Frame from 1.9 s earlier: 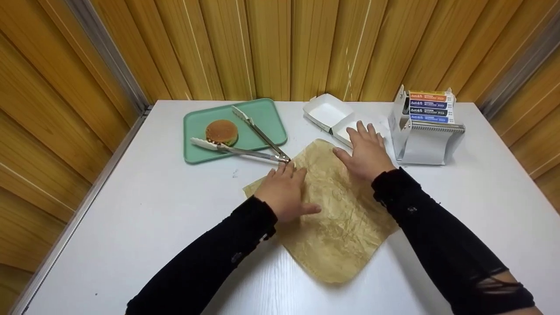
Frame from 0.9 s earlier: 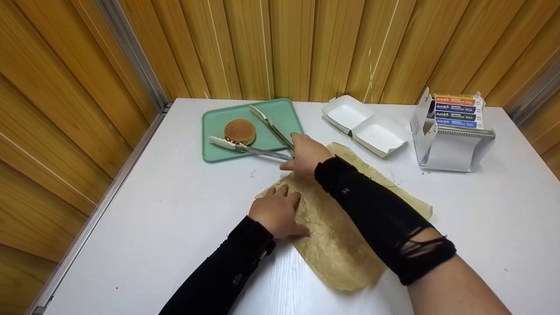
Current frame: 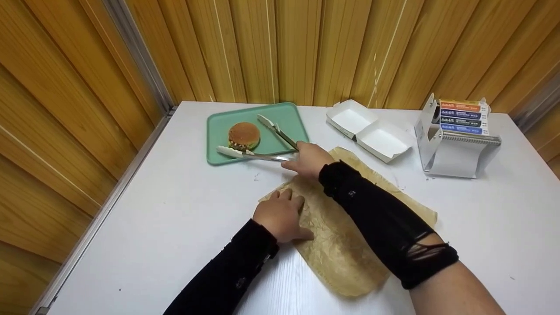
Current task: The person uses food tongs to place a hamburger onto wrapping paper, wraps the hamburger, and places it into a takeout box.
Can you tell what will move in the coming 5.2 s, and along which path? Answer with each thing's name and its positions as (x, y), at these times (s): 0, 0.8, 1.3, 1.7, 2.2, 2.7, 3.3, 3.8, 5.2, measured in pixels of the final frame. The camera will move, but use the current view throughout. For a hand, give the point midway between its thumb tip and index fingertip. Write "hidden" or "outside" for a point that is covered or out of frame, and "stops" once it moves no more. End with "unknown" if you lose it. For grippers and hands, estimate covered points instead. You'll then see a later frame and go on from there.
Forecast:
metal tongs with white tips: (272, 147) (281, 147) (297, 145) (356, 165) (391, 200) (391, 201) (351, 158) (306, 160) (246, 142)
hamburger: (244, 136) (250, 133) (263, 129) (315, 145) (348, 181) (352, 186) stops
left hand: (313, 220) (312, 220) (313, 220) (312, 216) (311, 207) (311, 207) (337, 195) (336, 187) (244, 161)
right hand: (295, 159) (304, 163) (323, 160) (388, 179) (430, 215) (431, 218) (379, 192) (327, 201) (376, 190)

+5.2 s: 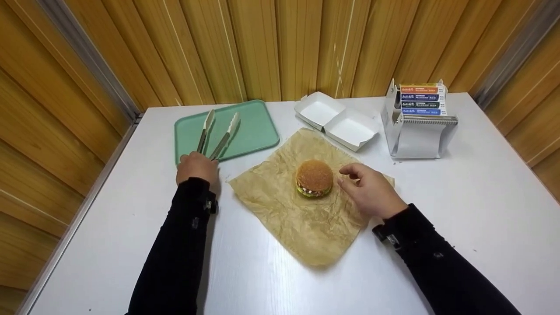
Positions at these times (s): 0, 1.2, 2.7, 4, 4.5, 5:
left hand: (213, 164) (273, 157) (301, 206) (303, 198) stops
right hand: (343, 179) (350, 172) (337, 151) (325, 158) (327, 165) (329, 179)

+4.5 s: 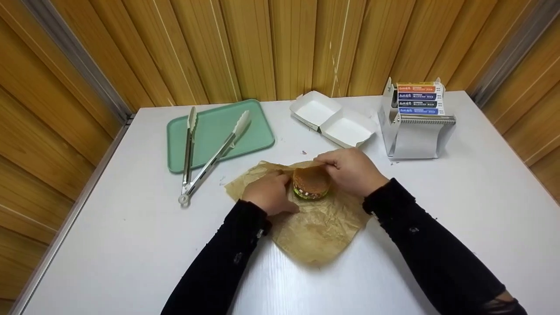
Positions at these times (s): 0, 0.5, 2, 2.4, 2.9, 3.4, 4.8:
brown wrapping paper: (310, 207) (310, 208) (310, 208) (312, 207) (312, 207) (310, 204) (310, 184)
left hand: (301, 195) (299, 197) (290, 179) (318, 192) (318, 196) (317, 196) (317, 187)
right hand: (323, 167) (325, 181) (313, 190) (317, 191) (317, 187) (322, 200) (323, 204)

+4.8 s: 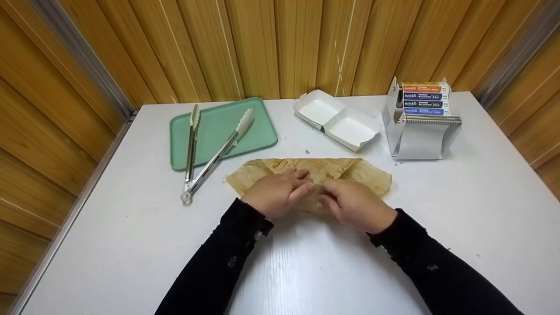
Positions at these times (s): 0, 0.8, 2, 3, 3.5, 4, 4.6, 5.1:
left hand: (320, 186) (312, 189) (310, 175) (305, 172) (304, 174) (315, 187) (312, 193) (303, 196)
right hand: (327, 204) (336, 188) (322, 185) (318, 186) (315, 187) (312, 195) stops

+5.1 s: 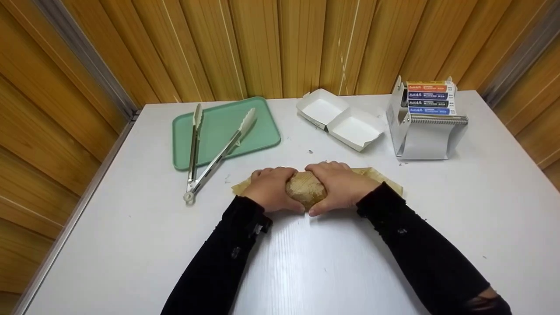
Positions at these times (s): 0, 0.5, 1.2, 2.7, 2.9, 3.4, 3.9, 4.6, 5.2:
left hand: (306, 196) (310, 176) (268, 185) (254, 183) (258, 175) (274, 158) unknown

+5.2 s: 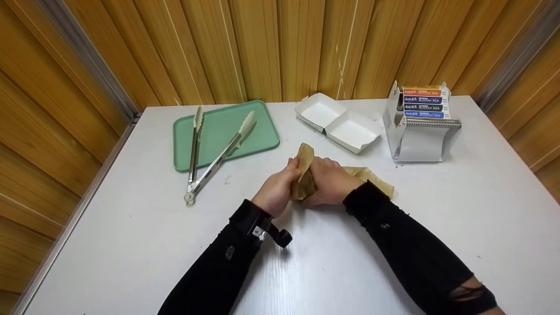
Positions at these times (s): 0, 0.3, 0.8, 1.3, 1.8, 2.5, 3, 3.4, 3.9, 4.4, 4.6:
brown wrapping paper: (305, 182) (306, 181) (305, 181) (314, 183) (313, 184) (313, 186) (316, 182) (320, 184) (325, 183) stops
left hand: (306, 166) (307, 167) (310, 173) (316, 173) (309, 177) (313, 184) (319, 187) (319, 189) (324, 190) stops
right hand: (307, 188) (303, 189) (306, 191) (318, 188) (311, 190) (317, 195) (315, 170) (329, 168) (341, 166) (338, 168) (338, 172)

